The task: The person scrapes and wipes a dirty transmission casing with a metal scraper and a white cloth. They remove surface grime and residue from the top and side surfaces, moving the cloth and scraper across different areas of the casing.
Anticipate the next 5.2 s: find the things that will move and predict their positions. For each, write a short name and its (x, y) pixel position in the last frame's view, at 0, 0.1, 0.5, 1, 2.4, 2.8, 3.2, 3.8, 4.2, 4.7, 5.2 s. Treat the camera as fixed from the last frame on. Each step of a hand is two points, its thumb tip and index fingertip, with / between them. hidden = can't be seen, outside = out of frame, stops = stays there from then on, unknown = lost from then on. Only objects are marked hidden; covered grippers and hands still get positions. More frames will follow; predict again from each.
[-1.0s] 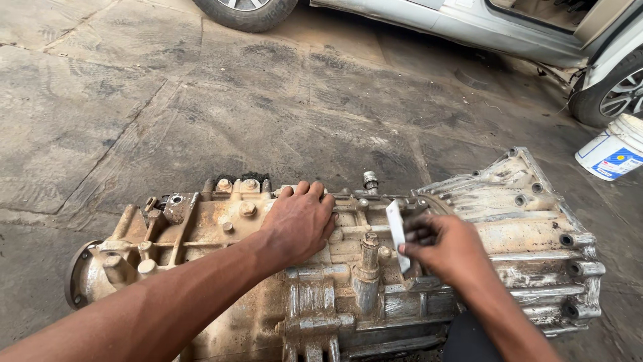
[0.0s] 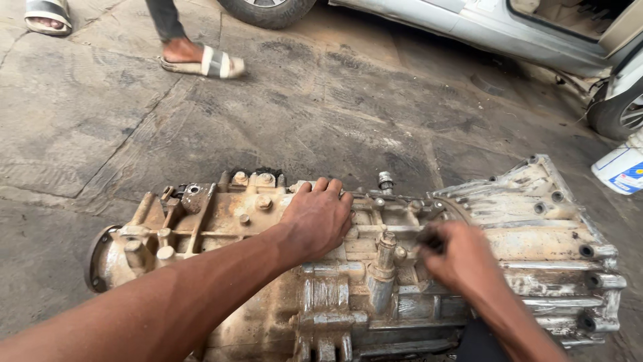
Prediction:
flat metal scraper: (422, 244) (406, 237) (421, 253) (411, 240) (448, 239) (462, 260) (449, 262) (454, 247) (423, 248) (424, 238) (416, 248)
left hand: (348, 219)/(338, 205) (348, 219)/(338, 203) (349, 219)/(338, 203) (350, 217)/(338, 204) (374, 202)/(373, 204) (355, 194)/(339, 190) (361, 198)/(338, 201) stops
right hand: (425, 254)/(424, 246) (426, 255)/(426, 248) (425, 261)/(424, 255) (420, 257)/(419, 249) (451, 246)/(458, 232) (466, 270)/(466, 258) (461, 270)/(458, 258) (459, 266)/(453, 255) (433, 260)/(430, 253) (429, 254)/(426, 248) (427, 258)/(427, 251)

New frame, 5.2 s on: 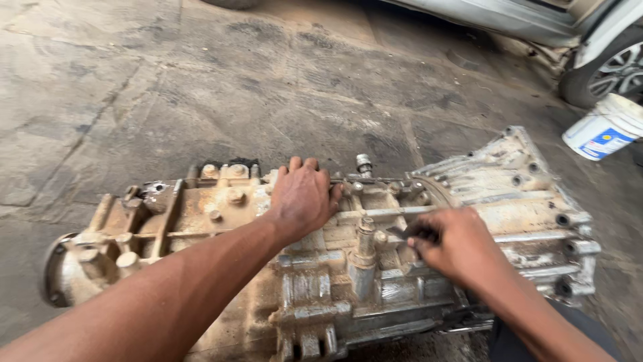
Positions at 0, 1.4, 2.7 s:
flat metal scraper: (399, 233) (413, 224) (399, 239)

